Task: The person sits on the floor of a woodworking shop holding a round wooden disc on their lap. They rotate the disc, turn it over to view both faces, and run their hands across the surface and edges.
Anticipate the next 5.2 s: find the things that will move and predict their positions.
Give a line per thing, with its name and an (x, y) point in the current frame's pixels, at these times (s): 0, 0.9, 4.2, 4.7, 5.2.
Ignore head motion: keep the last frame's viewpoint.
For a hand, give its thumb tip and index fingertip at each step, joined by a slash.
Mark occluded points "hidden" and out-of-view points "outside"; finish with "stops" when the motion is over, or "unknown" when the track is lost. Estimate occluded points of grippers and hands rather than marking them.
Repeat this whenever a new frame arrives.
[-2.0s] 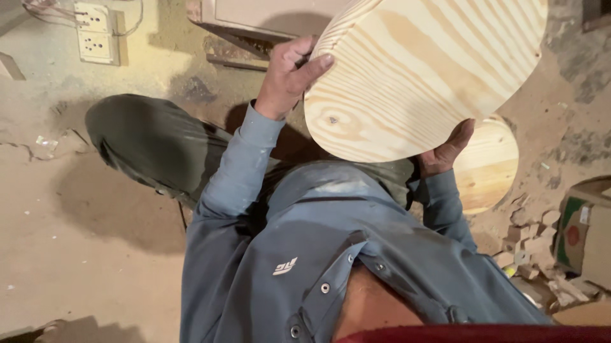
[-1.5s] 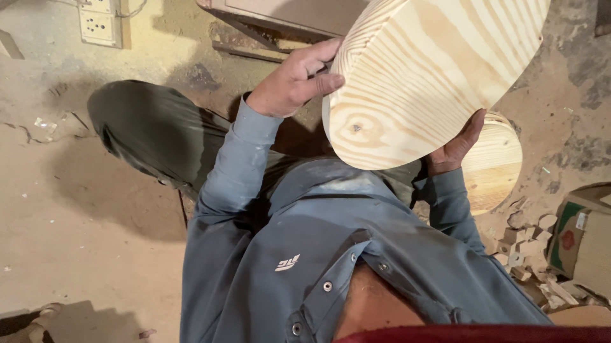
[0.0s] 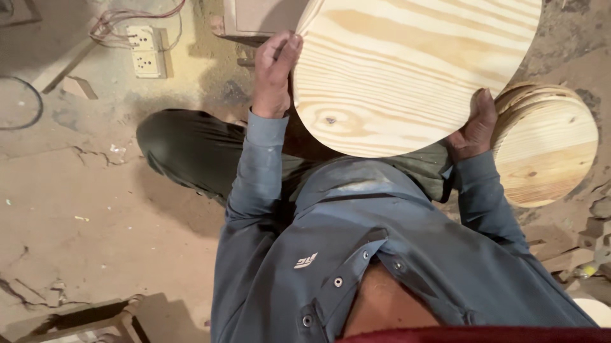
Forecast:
round pine wood disc stack: (412, 52) (362, 36) outside outside outside
left hand: (294, 42)/(302, 50) (307, 92)/(295, 49) outside outside outside
right hand: (488, 90)/(466, 75) (344, 124)/(331, 91) unknown

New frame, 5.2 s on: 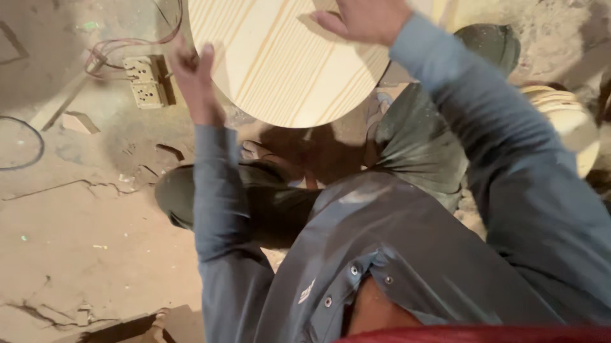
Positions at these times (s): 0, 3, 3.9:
round pine wood disc stack: (289, 36) (280, 13) outside
left hand: (211, 50)/(186, 37) (209, 29)/(189, 15) outside
right hand: (322, 22)/(340, 11) (317, 2)/outside (313, 30)/outside

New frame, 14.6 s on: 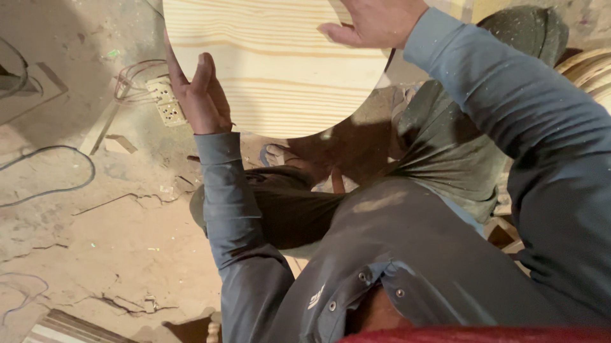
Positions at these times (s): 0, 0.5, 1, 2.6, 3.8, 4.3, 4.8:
round pine wood disc stack: (277, 36) (275, 32) (284, 43) (333, 123) (315, 60) (318, 37) (319, 33)
left hand: (205, 59)/(167, 31) (203, 64)/(169, 41) (198, 88)/(175, 68) (210, 73)/(181, 64) (234, 28)/(225, 19) (225, 7)/outside (224, 10)/(215, 3)

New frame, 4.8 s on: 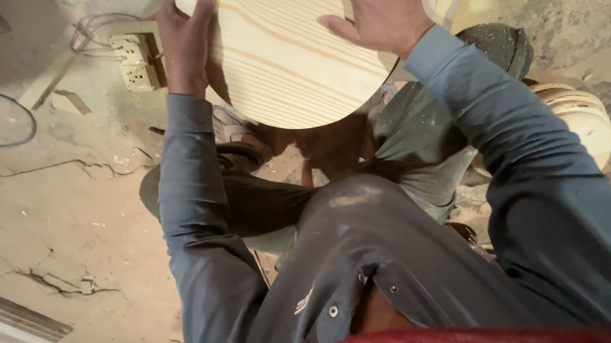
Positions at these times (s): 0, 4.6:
round pine wood disc stack: (298, 36) (276, 15)
left hand: outside (184, 52)/(192, 37)

